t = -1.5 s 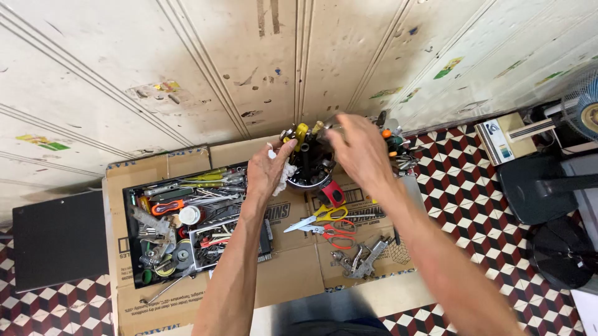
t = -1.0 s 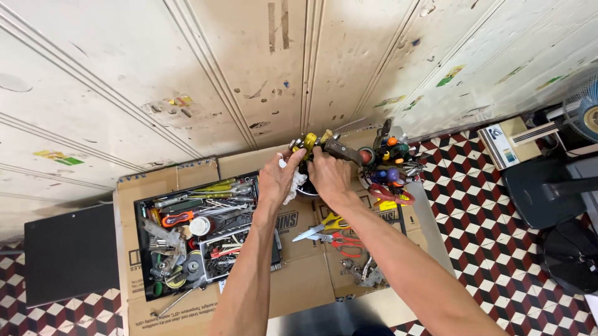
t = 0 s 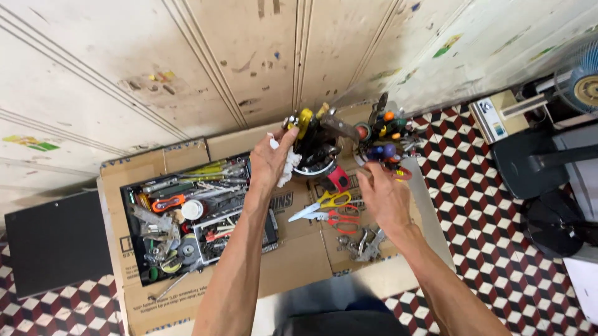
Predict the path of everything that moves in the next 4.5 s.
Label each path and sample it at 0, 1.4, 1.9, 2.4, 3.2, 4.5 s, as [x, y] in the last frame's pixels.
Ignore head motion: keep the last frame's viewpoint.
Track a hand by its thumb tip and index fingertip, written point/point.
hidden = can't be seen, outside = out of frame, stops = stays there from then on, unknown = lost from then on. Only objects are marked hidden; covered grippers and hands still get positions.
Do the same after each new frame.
crumpled white cloth: [288, 164] [325, 196] [284, 260] [302, 252] [293, 270] [300, 271]
orange-handled scissors: [337, 221] [323, 164] [287, 144] [297, 153] [305, 160] [305, 160]
yellow-handled scissors: [322, 203] [322, 203] [322, 203] [322, 203] [321, 195] [316, 291]
left hand: [294, 131]/[287, 136] [332, 175]/[329, 151] [253, 230]/[277, 228] [295, 232]/[292, 225] [282, 247]/[290, 247] [304, 261]/[305, 259]
right hand: [358, 174]/[366, 166] [346, 180]/[347, 162] [292, 144]/[300, 143] [300, 157]/[308, 156] [350, 202]/[345, 190] [313, 325]/[333, 306]

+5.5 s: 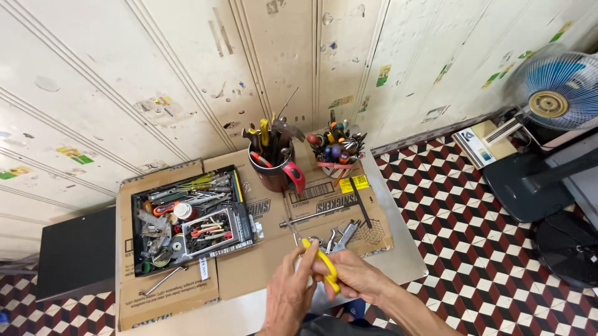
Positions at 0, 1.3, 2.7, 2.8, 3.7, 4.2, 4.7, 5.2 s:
crumpled white cloth: hidden [252, 157] hidden hidden [255, 176] [308, 249] [277, 237] [238, 223]
yellow-handled scissors: [315, 255] [251, 148] [278, 158] [275, 161] [265, 161] stops
black T-handle wrench: [338, 208] [338, 208] [338, 208] [338, 208] [344, 222] [302, 248] [303, 253] [307, 249]
left hand: [311, 279]/[312, 242] [267, 154]/[261, 149] [263, 162]/[275, 148] [259, 162]/[271, 149] [264, 170]/[260, 155] [297, 239]/[307, 243] [268, 228]/[274, 232] [216, 214]/[228, 207]
right hand: [314, 259]/[319, 280] [347, 253]/[349, 251] [373, 235]/[374, 236] [375, 227]/[376, 228] [365, 233]/[366, 237] [323, 283]/[322, 265] [301, 265]/[299, 252] [329, 247]/[322, 254]

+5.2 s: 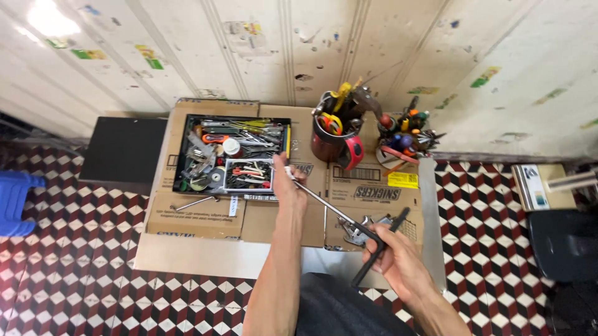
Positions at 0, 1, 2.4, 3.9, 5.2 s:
crumpled white cloth: [290, 173] [286, 155] hidden [310, 173] hidden
black T-handle wrench: [350, 220] [350, 203] [359, 77] [336, 86] [336, 86]
left hand: [274, 157]/[285, 154] [277, 137]/[288, 136] [331, 128]/[329, 111] [317, 166]/[314, 154] [208, 161]/[195, 155]
right hand: [384, 226]/[373, 230] [373, 202]/[369, 193] [353, 64]/[361, 64] [358, 109]/[361, 90] [318, 189]/[326, 170]

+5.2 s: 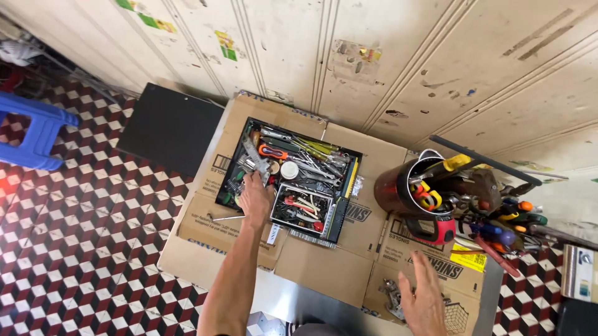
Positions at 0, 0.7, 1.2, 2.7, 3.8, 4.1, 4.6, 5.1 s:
crumpled white cloth: hidden [306, 255] [333, 320] hidden outside outside outside outside
metal spray gun: [394, 299] [394, 299] [394, 296] [373, 302] [406, 280] [410, 280] [420, 296] [421, 301]
left hand: [271, 183]/[257, 170] [302, 233]/[311, 250] [341, 311]/[340, 303] [375, 287]/[382, 290] [398, 311]/[405, 326] [406, 314]/[416, 334] outside outside
right hand: [401, 275]/[416, 252] [408, 319]/[413, 294] [425, 331]/[418, 298] outside outside outside outside outside

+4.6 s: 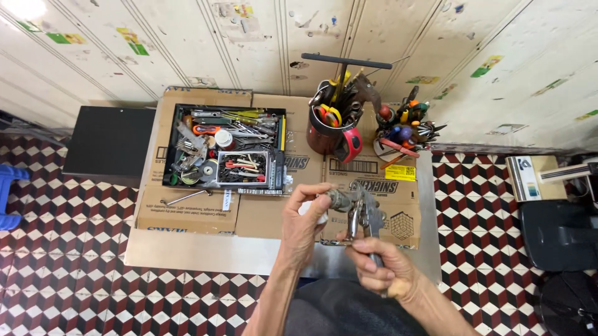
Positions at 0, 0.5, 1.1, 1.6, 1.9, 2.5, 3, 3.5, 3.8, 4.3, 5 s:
crumpled white cloth: [315, 213] [321, 222] [324, 222] [315, 239] [309, 238] [319, 224] [309, 217] [309, 195] [319, 188] [311, 187] [313, 199]
metal spray gun: [363, 211] [364, 213] [364, 214] [360, 250] [346, 239] [354, 222] [345, 210] [327, 213] [338, 198] [350, 176] [321, 178]
left hand: [328, 199]/[330, 190] [333, 206]/[332, 195] [321, 200]/[327, 189] [322, 207]/[319, 221] [311, 207]/[324, 227] [320, 191]/[319, 224] [297, 197]/[321, 206] [303, 175]/[320, 171] [308, 176]/[313, 163] [295, 179]/[294, 165] [291, 176]/[317, 158]
right hand: [359, 243]/[340, 239] [354, 249]/[340, 245] [352, 241]/[338, 241] [363, 252]/[353, 224] [359, 247]/[346, 221] [366, 235]/[355, 209] [355, 229]/[347, 206] [362, 225]/[345, 191] [334, 224]/[332, 201] [373, 182]/[341, 217] [332, 208]/[332, 185]

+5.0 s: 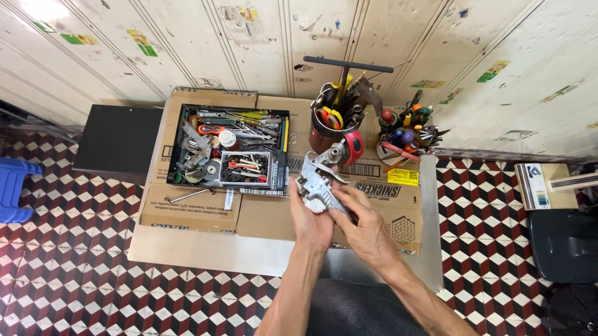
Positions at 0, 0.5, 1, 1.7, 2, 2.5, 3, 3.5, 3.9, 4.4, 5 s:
crumpled white cloth: [312, 203] [309, 187] [297, 194] [285, 201] [277, 199] [305, 106] [311, 86] [289, 128] [292, 167] [270, 226] [289, 185]
metal spray gun: [320, 182] [320, 168] [353, 218] [335, 77] [328, 91] [334, 93] [327, 103] [318, 98] [321, 95] stops
left hand: [291, 179]/[318, 162] [314, 180]/[326, 178] [341, 215]/[353, 241] [291, 199]/[294, 203] [283, 196]/[286, 204] [307, 109]/[305, 100] [314, 85]/[309, 86] [294, 123]/[301, 135] [294, 160]/[294, 163] [265, 213]/[270, 205] [272, 198]/[292, 193]
right hand: [331, 213]/[331, 190] [378, 193]/[374, 178] [362, 204]/[361, 190] [332, 80]/[340, 69] [328, 99]/[334, 89] [331, 101]/[339, 100] [332, 109]/[339, 109] [325, 104]/[331, 107] [324, 101]/[331, 102] [310, 168]/[318, 142] [293, 171]/[281, 176]

